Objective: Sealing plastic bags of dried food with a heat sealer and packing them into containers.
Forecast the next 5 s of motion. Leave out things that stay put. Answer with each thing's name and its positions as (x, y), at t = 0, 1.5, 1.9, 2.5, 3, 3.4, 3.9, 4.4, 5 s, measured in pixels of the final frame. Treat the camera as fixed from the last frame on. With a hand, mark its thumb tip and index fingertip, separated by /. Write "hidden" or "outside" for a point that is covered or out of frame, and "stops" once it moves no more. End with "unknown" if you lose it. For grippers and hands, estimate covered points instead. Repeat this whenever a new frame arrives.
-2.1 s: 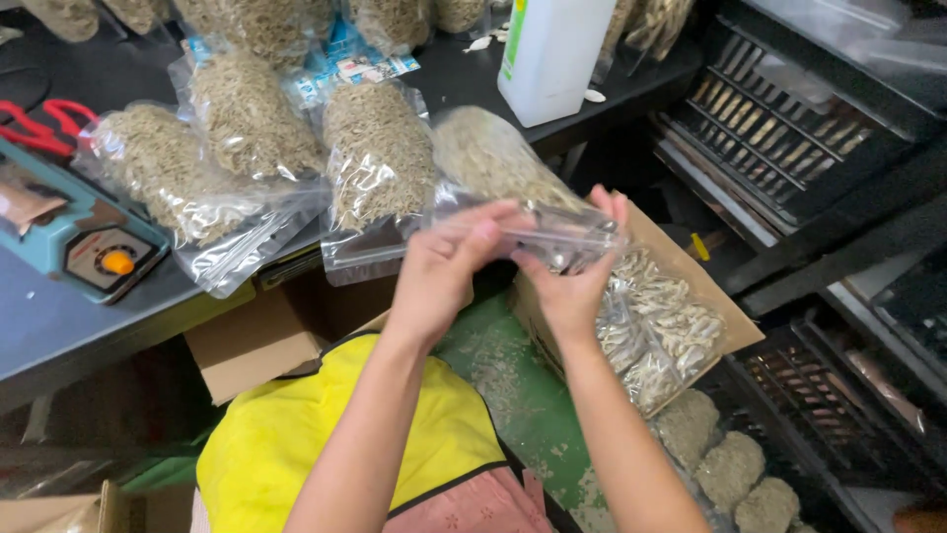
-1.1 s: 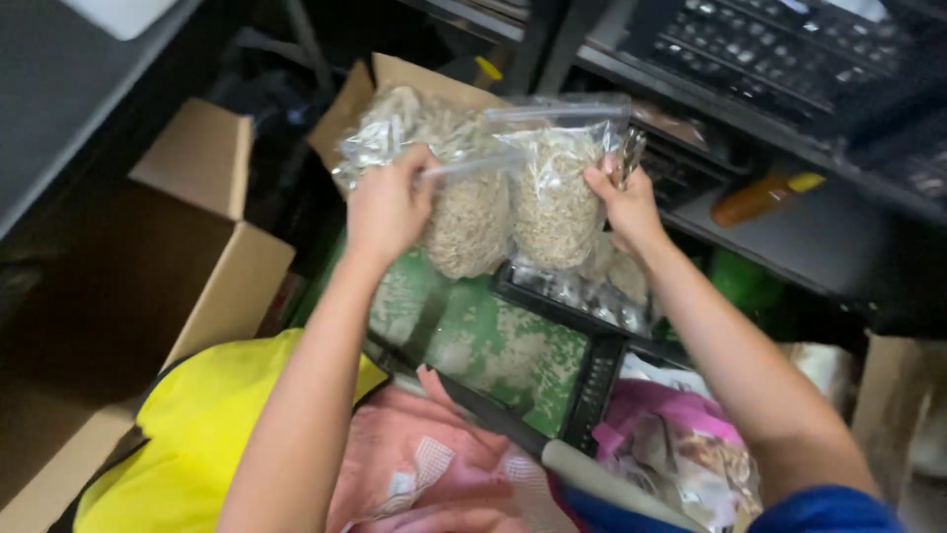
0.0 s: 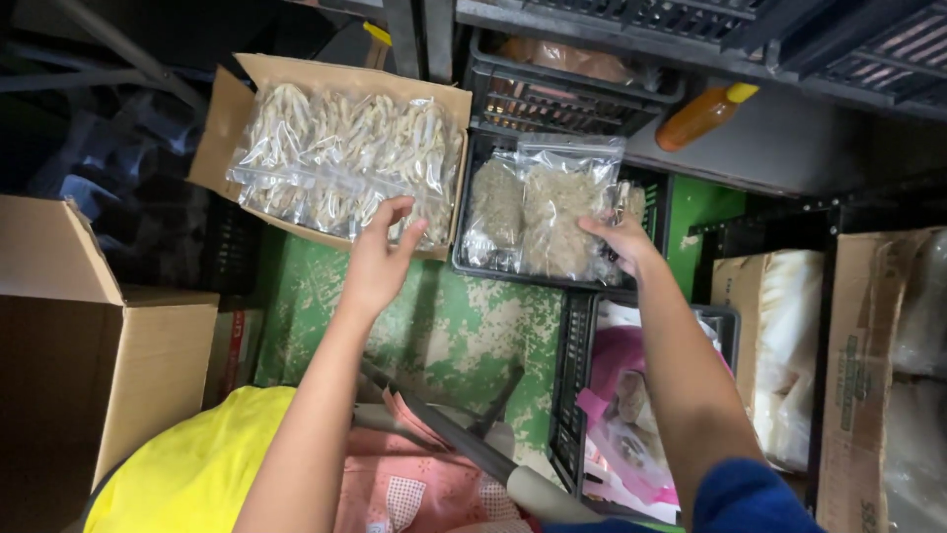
pair of clear bags of dried fish: hidden outside outside (468, 225) (536, 210) (573, 224) (582, 204) stops
metal hole punch with black handles: (621, 204) outside outside (543, 239) (563, 291) (603, 293) (641, 282) (656, 271) (530, 240)
left hand: (425, 222)/(414, 201) outside outside (404, 199)/(424, 211) (501, 193)/(511, 192) (527, 213)/(533, 180) (531, 241)/(538, 219) (522, 249)/(529, 229) (493, 250)/(497, 229)
right hand: (577, 220)/(603, 218) outside outside (515, 240)/(518, 247) (559, 266)/(544, 262) (589, 284)/(591, 282) (618, 250)/(626, 262) (621, 257)/(633, 256) (515, 244)/(514, 240)

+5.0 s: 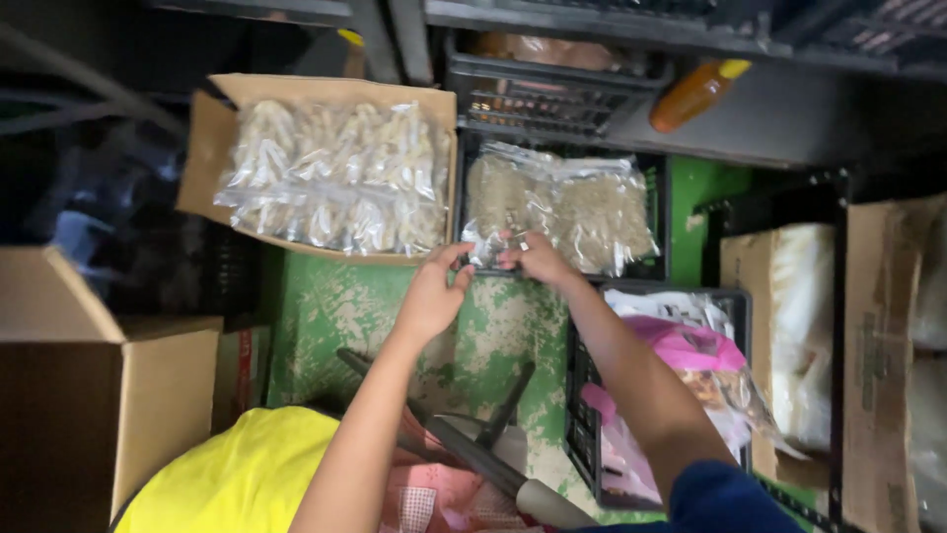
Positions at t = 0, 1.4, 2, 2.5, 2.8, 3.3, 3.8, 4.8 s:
metal hole punch with black handles: (515, 249) outside outside outside stops
yellow cloth with dark trim: (237, 477) (237, 477) (237, 477) (237, 477) (237, 477) outside outside outside
left hand: (470, 269)/(473, 246) outside outside outside outside outside outside outside
right hand: (500, 254)/(499, 249) outside outside outside outside outside outside outside

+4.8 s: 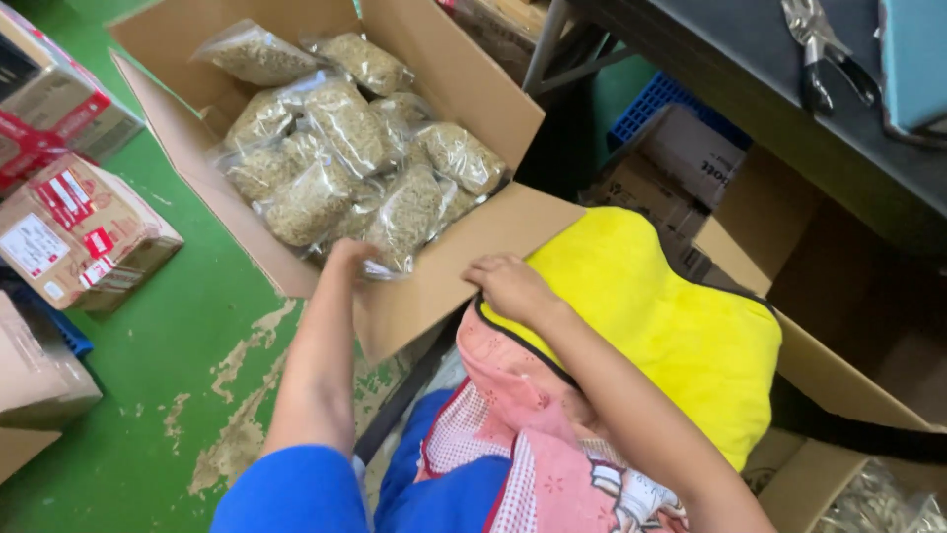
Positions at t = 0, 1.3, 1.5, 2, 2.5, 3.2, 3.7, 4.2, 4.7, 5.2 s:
clear zip bag of dried fish: (402, 219) (695, 273) (696, 275) (686, 261) (767, 279) (831, 334) (699, 283) (712, 287) (739, 270) (700, 245)
yellow cloth with dark trim: (651, 326) (651, 326) (651, 326) (651, 326) (651, 326) (670, 351) (672, 340) (658, 323) (665, 332) (659, 345)
left hand: (382, 257)/(360, 251) (683, 237)/(681, 233) (693, 229)/(688, 227) (700, 184)/(698, 182) (758, 199)/(744, 215) (823, 248)/(816, 266) (752, 181)/(759, 205) (736, 222)/(749, 214) (723, 201)/(739, 195) (720, 149)/(721, 145)
right hand: (485, 287)/(464, 277) (709, 247)/(729, 220) (725, 246)/(732, 242) (722, 249)/(750, 244) (827, 402)/(847, 382) (830, 468)/(832, 489) (757, 293)/(793, 299) (750, 232)/(788, 221) (787, 265)/(829, 227) (778, 309)/(813, 288)

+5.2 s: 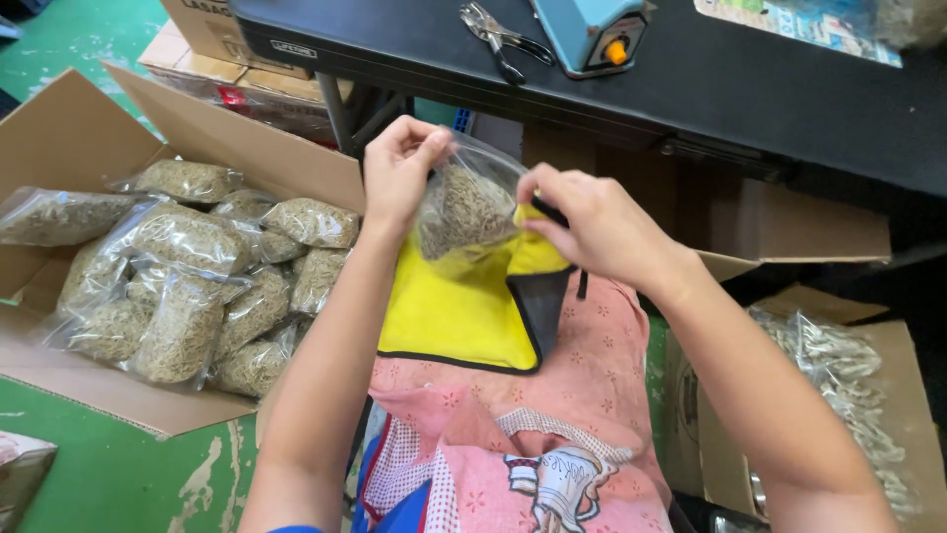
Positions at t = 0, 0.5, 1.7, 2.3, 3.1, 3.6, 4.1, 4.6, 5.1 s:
clear zip bag of dried fish: (466, 207) (464, 244) (453, 244) (440, 257) (458, 229) (476, 222) (482, 224) (474, 225) (463, 217)
yellow cloth with dark trim: (473, 296) (467, 323) (459, 297) (461, 295) (464, 301) (536, 302) (515, 305) stops
left hand: (447, 133)/(446, 130) (559, 174)/(564, 155) (416, 167)/(420, 159) (466, 198)/(465, 186) (420, 187)/(419, 181) (435, 190)/(438, 187) (444, 190)/(442, 182) (447, 187)/(445, 180) (442, 208)/(429, 173)
right hand: (523, 227)/(527, 201) (475, 262)/(466, 251) (499, 202)/(488, 165) (459, 192)/(466, 148) (538, 214)/(522, 184) (733, 300)/(702, 250) (582, 189)/(563, 148) (476, 171)/(468, 170) (520, 198)/(515, 95)

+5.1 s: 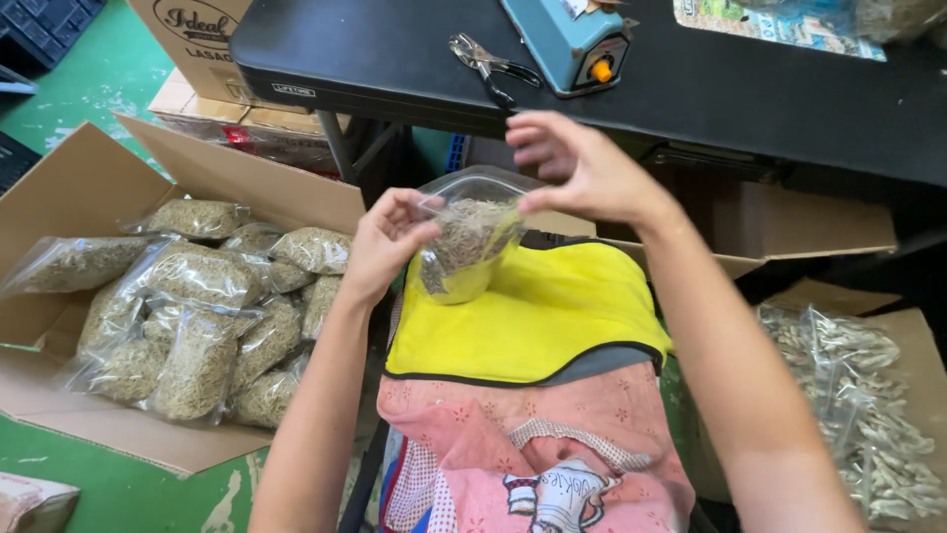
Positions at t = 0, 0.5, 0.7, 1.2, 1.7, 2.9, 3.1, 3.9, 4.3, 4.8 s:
clear zip bag of dried fish: (468, 237) (465, 243) (468, 240) (434, 311) (440, 323) (447, 296) (449, 312) stops
left hand: (447, 230)/(433, 197) (478, 218)/(466, 197) (481, 205)/(466, 194) (457, 251)/(450, 241) (466, 353)/(476, 294) (553, 331)/(538, 303) (469, 364)/(455, 335) (479, 355)/(481, 290) stops
right hand: (521, 216)/(510, 120) (467, 212)/(473, 196) (468, 204)/(477, 191) (481, 262)/(482, 262) (482, 293)/(482, 298) (394, 310)/(406, 307) (408, 284)/(412, 281) (503, 292)/(507, 290) (488, 279)/(494, 280) (462, 271)/(470, 267)

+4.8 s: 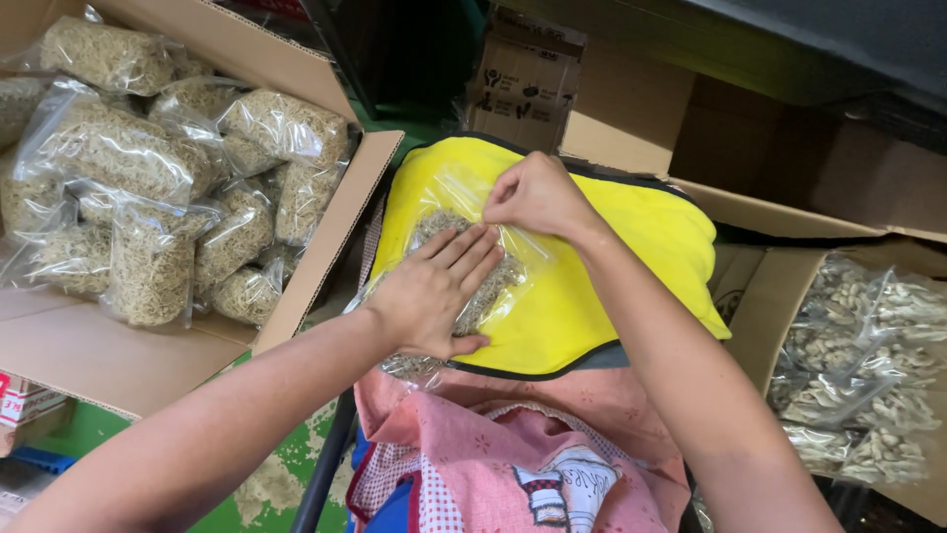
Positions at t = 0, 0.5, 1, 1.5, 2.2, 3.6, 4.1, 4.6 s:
clear zip bag of dried fish: (448, 278) (448, 278) (455, 295) outside outside outside outside outside
left hand: (483, 342)/(497, 248) (486, 342)/(498, 247) (487, 318)/(473, 226) outside outside outside outside outside
right hand: (472, 221)/(483, 211) (427, 188)/(439, 180) (507, 237)/(508, 245) outside unknown

